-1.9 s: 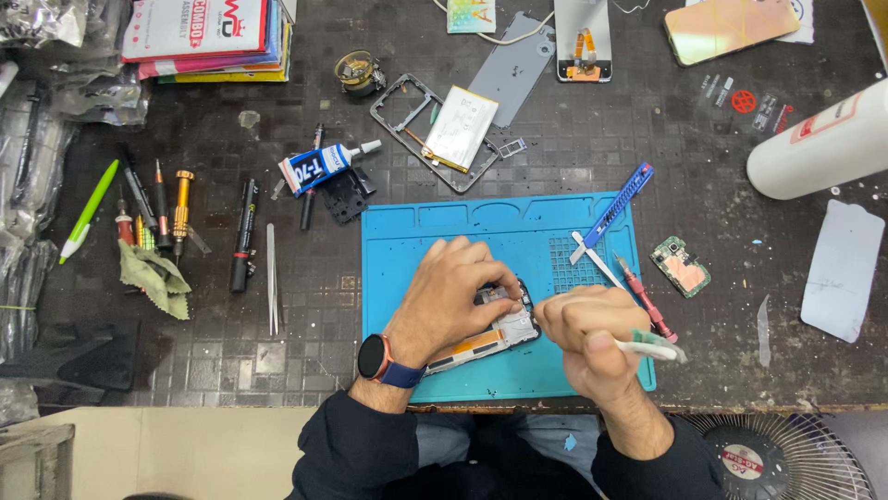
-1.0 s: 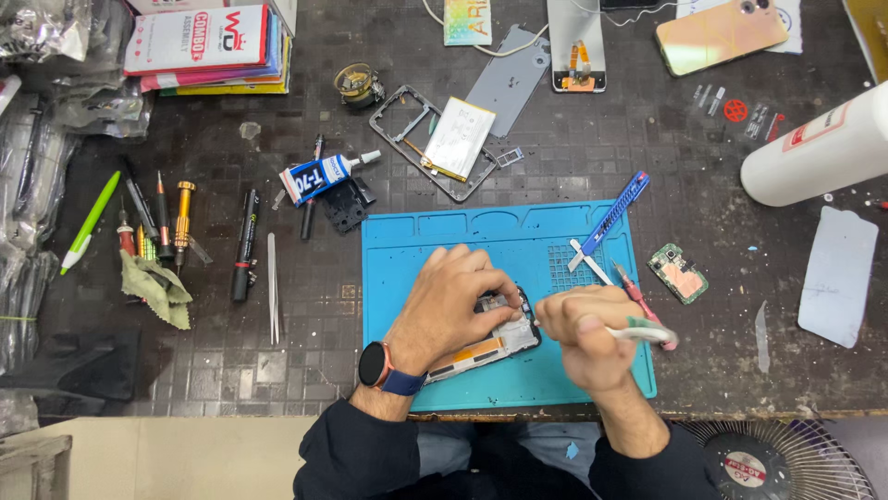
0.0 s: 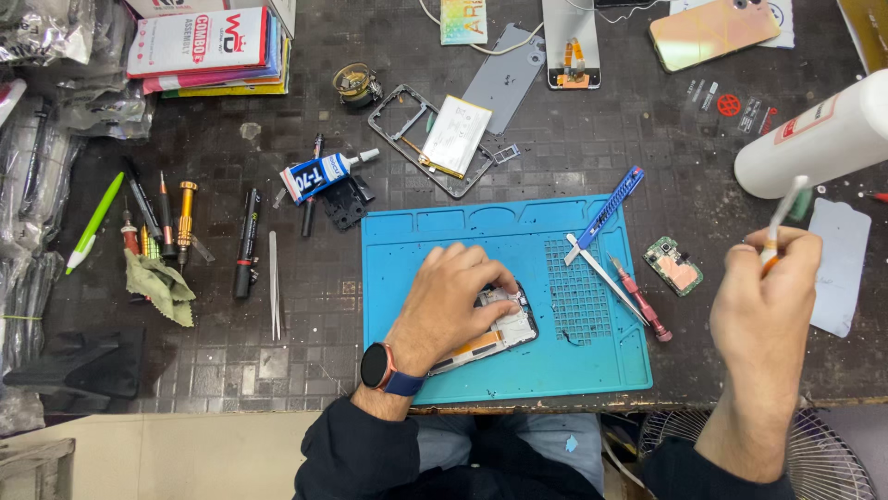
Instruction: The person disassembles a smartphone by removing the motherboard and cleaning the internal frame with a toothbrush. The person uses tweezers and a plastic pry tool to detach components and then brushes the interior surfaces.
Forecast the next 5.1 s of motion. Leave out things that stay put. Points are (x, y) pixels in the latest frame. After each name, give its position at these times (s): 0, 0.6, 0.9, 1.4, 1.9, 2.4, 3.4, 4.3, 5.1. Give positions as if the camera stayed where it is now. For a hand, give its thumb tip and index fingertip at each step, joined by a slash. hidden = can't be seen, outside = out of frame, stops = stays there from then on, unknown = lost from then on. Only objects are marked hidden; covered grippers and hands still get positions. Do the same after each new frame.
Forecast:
black smartphone chassis: (477, 331) (468, 331) (486, 315) (524, 326) (503, 314) (505, 313) (505, 313) (466, 310) (469, 317)
orange and white toothbrush: (770, 253) (747, 269) (750, 268) (750, 268) (750, 268) (750, 268) (750, 268) (734, 265) (629, 351)
left hand: (515, 313)/(506, 294) (512, 368)/(508, 286) (520, 351)/(521, 267) (541, 375)/(523, 258) (519, 332)/(487, 245) (528, 343)/(491, 247) (529, 344)/(495, 248) (508, 342)/(518, 268) (514, 350)/(526, 285)
right hand: (749, 253)/(760, 250) (736, 274)/(744, 260) (735, 274)/(776, 262) (518, 390)/(549, 373) (510, 372)/(530, 345) (514, 375)/(537, 351) (511, 380)/(536, 353) (724, 269)/(756, 261) (621, 352)/(618, 376)

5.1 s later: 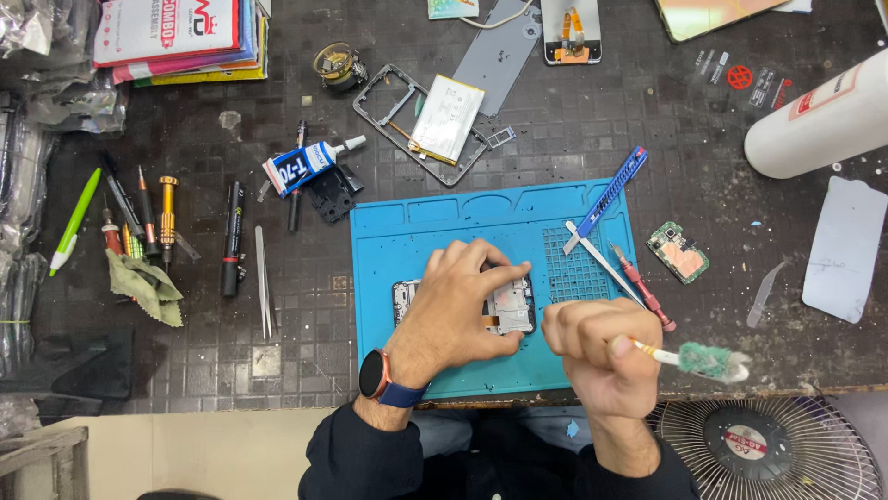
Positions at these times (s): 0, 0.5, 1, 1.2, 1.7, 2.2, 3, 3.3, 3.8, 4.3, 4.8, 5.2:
black smartphone chassis: (468, 306) (468, 307) (468, 306) (468, 306) (466, 306) (466, 305) (465, 303) (466, 303) (469, 301) (495, 292) (515, 352) (524, 357)
orange and white toothbrush: (631, 344) (589, 311) (570, 327) (564, 316) (585, 323) (565, 315) (570, 311) (590, 317) (723, 278) (758, 237) (752, 243) (752, 243)
left hand: (514, 338)/(525, 271) (516, 341)/(532, 272) (519, 341)/(532, 272) (517, 341)/(531, 274) (516, 340)/(529, 271) (513, 341)/(531, 272) (515, 339)/(529, 272) (514, 335)/(527, 268) (515, 329)/(524, 265) (523, 314)/(499, 221) (526, 355)/(497, 258) (541, 380)/(510, 268)
right hand: (623, 342)/(619, 363) (578, 317)/(589, 333) (554, 336)/(574, 337) (548, 327)/(570, 334) (566, 334)/(583, 335) (540, 324)/(564, 332) (553, 318)/(569, 324) (569, 325)/(588, 330) (681, 264)/(680, 301) (748, 238)/(774, 228) (527, 428)/(544, 399) (519, 431)/(549, 428)

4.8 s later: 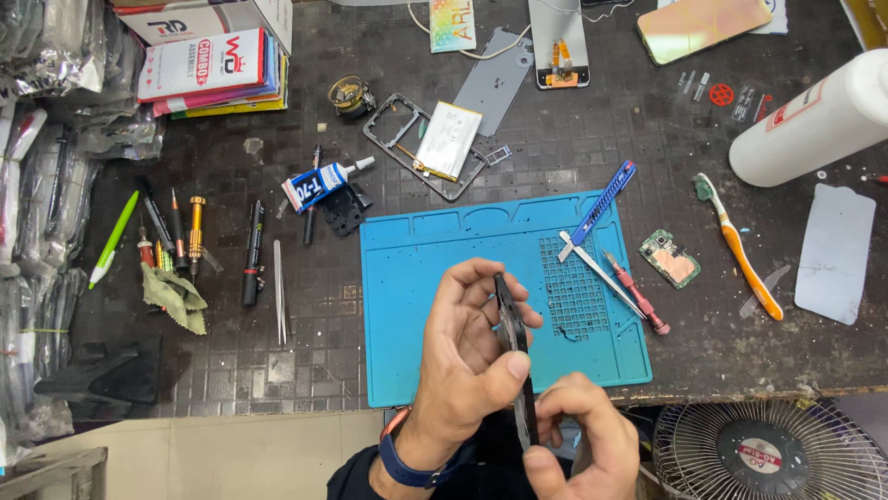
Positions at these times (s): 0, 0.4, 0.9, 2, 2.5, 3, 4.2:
black smartphone chassis: (518, 358) (526, 363) (529, 360) (521, 383) (514, 364) (524, 371) (518, 365)
left hand: (525, 357)/(498, 268) (539, 380)/(510, 277) (546, 381)/(509, 275) (481, 317)/(531, 278) (477, 295)/(521, 323) (489, 302)/(521, 340) (483, 298)/(519, 332)
right hand: (532, 435)/(548, 407) (525, 440)/(554, 437) (529, 437)/(558, 433) (539, 401)/(535, 359) (511, 425)/(531, 405) (518, 446)/(538, 432) (518, 447)/(544, 434)

